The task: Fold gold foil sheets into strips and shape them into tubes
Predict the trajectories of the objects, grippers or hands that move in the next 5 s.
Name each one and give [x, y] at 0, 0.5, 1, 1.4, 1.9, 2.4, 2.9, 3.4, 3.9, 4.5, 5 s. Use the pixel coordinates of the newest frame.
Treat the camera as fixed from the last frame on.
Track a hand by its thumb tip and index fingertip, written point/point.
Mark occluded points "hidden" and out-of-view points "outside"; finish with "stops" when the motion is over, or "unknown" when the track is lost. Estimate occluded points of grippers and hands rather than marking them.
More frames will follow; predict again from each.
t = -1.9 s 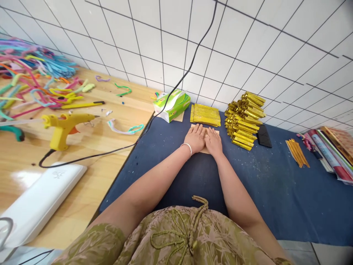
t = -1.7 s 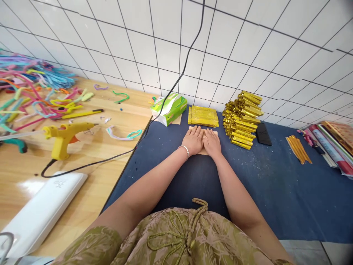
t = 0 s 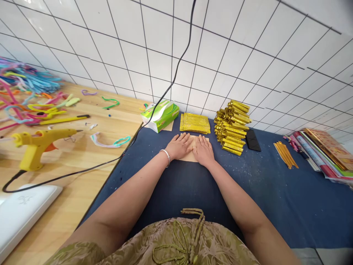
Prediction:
left hand: [193, 148]/[194, 138] [184, 154]/[189, 137] [191, 142]/[193, 133] [192, 146]/[195, 138] [195, 149]/[197, 138] [190, 156]/[193, 139] [177, 157]/[184, 138] [194, 145]/[198, 136] [195, 149]/[198, 140] [197, 153]/[199, 141] [189, 154]/[194, 142]
right hand: [195, 147]/[197, 137] [198, 152]/[200, 140] [196, 143]/[194, 132] [194, 145]/[192, 136] [196, 149]/[197, 138] [198, 153]/[200, 142] [196, 158]/[199, 144] [196, 158]/[199, 143] [197, 158]/[199, 143] [196, 158]/[199, 141] [182, 143]/[184, 134]

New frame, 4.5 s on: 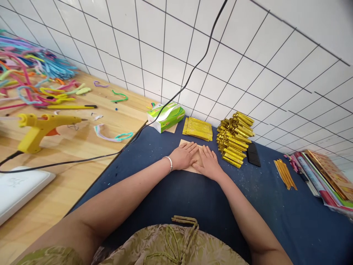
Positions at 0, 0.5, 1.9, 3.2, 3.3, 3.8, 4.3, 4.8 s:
left hand: [196, 160]/[199, 148] [188, 159]/[194, 149] [184, 158]/[185, 143] [187, 161]/[191, 149] [186, 161]/[190, 148] [177, 162]/[182, 142] [175, 161]/[181, 141] [190, 162]/[195, 152]
right hand: [194, 165]/[200, 148] [183, 148]/[186, 139] [194, 161]/[199, 149] stops

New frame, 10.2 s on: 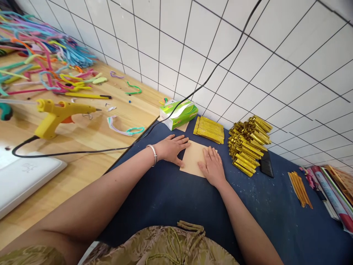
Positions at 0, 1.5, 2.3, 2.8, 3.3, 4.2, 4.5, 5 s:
left hand: [184, 164]/[191, 144] [202, 163]/[205, 150] [196, 168]/[202, 154] [186, 166]/[196, 148] [180, 163]/[189, 144] [198, 171]/[204, 154] [189, 173]/[200, 152] [182, 167]/[194, 148]
right hand: [200, 162]/[205, 149] [204, 161]/[209, 147] [201, 164]/[204, 151] [206, 163]/[210, 151] [220, 159]/[221, 149] [203, 163]/[206, 151] [215, 161]/[218, 151] [219, 165]/[217, 153]

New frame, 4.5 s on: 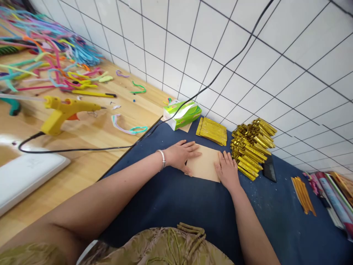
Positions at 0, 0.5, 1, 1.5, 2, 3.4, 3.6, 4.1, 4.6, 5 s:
gold foil sheet with tan paper backing: [204, 163] [201, 160] [199, 157] [200, 154] [201, 158] [198, 161] [197, 161] [198, 162] stops
left hand: [191, 174]/[202, 154] [183, 168]/[196, 149] [183, 166]/[194, 148] [185, 163]/[187, 159] [190, 152]/[185, 155] [187, 154]/[181, 151] [186, 153]/[184, 148] [187, 153]/[186, 152] [191, 151]/[191, 149] [193, 151]/[192, 149]
right hand: [218, 163]/[220, 152] [221, 167]/[219, 155] [211, 172]/[207, 166] [213, 167]/[209, 164] [210, 165]/[207, 165] [210, 165]/[213, 163] [210, 165]/[213, 158] [211, 165]/[213, 156] [213, 165]/[213, 160] [215, 164]/[214, 162]

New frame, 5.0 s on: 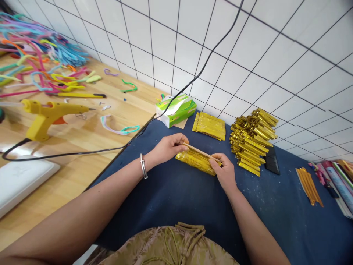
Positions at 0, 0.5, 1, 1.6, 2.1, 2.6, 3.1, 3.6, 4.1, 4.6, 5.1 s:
left hand: [187, 148]/[187, 146] [187, 146]/[189, 143] [187, 146]/[190, 140] [183, 147]/[188, 137] [191, 160]/[190, 162] [190, 161]/[196, 159] [186, 168]/[193, 160] [176, 176]/[186, 160] [187, 163]/[183, 161] [190, 159]/[196, 149] [189, 163]/[195, 150]
right hand: [212, 160]/[212, 158] [212, 161]/[210, 159] [210, 162]/[207, 163] [204, 158]/[204, 161] [204, 159]/[204, 160] [203, 162]/[203, 153] [177, 187]/[189, 161] [186, 191]/[192, 167] [197, 181]/[199, 169] [181, 164]/[193, 145] [201, 177]/[205, 161]

